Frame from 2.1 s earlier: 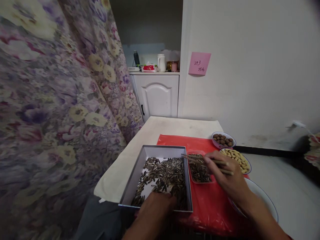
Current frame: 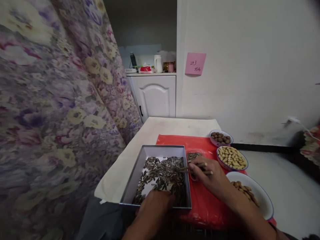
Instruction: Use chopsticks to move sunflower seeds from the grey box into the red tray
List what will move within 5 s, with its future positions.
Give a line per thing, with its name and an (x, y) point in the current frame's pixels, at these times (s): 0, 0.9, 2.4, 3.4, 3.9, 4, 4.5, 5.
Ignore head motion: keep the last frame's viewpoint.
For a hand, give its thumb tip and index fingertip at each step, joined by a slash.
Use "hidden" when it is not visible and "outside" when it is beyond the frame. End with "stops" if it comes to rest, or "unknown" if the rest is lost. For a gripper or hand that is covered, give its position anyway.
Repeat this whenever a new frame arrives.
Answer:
pair of wooden chopsticks: (194, 169) (189, 172) (228, 156) (187, 171) (224, 155) (225, 155) (190, 174) (191, 172)
right hand: (192, 164)/(191, 170) (187, 168)/(185, 174) (231, 151)/(227, 153) (187, 165)/(186, 172) (226, 150)/(224, 151) (224, 151)/(222, 153) (188, 169)/(188, 176) (189, 167)/(189, 175)

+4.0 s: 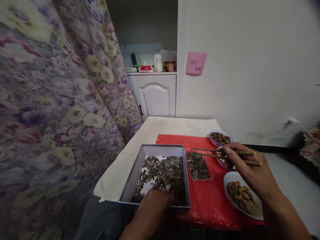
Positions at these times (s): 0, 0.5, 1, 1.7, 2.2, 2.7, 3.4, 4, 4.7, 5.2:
pair of wooden chopsticks: (225, 155) (188, 174) (190, 172) (228, 157) (193, 175) (191, 173) (190, 175) (189, 185) (190, 167) (189, 176)
right hand: (223, 150)/(221, 153) (187, 169)/(187, 175) (188, 167)/(188, 174) (229, 152)/(226, 153) (190, 170)/(189, 179) (189, 169)/(188, 175) (188, 170)/(187, 176) (185, 175)/(191, 189) (189, 164)/(188, 171) (183, 171)/(186, 181)

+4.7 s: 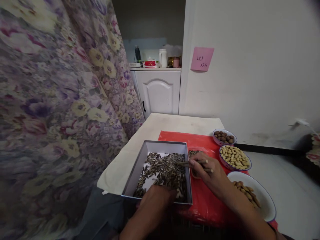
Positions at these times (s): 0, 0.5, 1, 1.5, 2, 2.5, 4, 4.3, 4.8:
pair of wooden chopsticks: (193, 165) (191, 174) (191, 166) (188, 166) (197, 162) (229, 153) (198, 165) (193, 170) (199, 165)
right hand: (192, 161)/(191, 168) (186, 168)/(189, 178) (190, 162)/(187, 166) (188, 161)/(185, 166) (198, 156)/(196, 163) (236, 146)/(230, 149) (198, 160)/(197, 168) (191, 164)/(191, 172) (199, 160)/(198, 167)

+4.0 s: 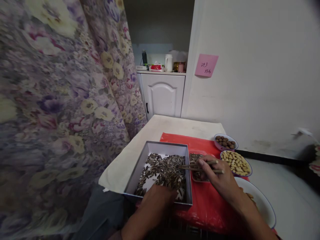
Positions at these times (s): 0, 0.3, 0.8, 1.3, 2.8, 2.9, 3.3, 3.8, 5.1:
pair of wooden chopsticks: (199, 167) (194, 172) (200, 167) (238, 161) (204, 167) (213, 164) (237, 159) (193, 170) (212, 168)
right hand: (199, 162)/(198, 169) (193, 166)/(192, 173) (201, 161)/(199, 169) (242, 154)/(236, 156) (208, 160)/(206, 167) (219, 157)/(215, 163) (243, 154)/(238, 154) (191, 166)/(189, 171) (212, 164)/(209, 167)

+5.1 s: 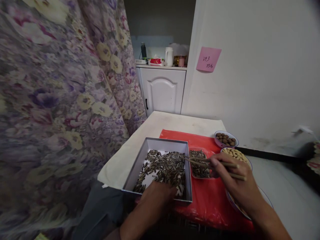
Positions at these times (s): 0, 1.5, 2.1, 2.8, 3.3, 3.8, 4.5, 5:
pair of wooden chopsticks: (213, 166) (192, 170) (194, 170) (192, 172) (197, 167) (237, 156) (193, 170) (199, 167)
right hand: (213, 162)/(210, 164) (189, 168)/(186, 175) (192, 166)/(191, 172) (191, 166)/(190, 174) (198, 162)/(198, 171) (242, 150)/(237, 151) (192, 164)/(192, 173) (200, 161)/(199, 169)

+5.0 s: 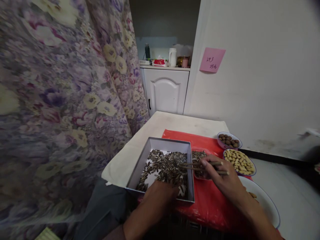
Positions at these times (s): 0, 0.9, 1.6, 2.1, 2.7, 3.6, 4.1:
pair of wooden chopsticks: (202, 167) (198, 175) (206, 167) (241, 159) (196, 169) (197, 170) (224, 162)
right hand: (203, 161)/(202, 169) (193, 170)/(192, 178) (205, 162)/(203, 168) (243, 153)/(240, 155) (195, 165)/(193, 171) (192, 165)/(191, 171) (223, 159)/(219, 159)

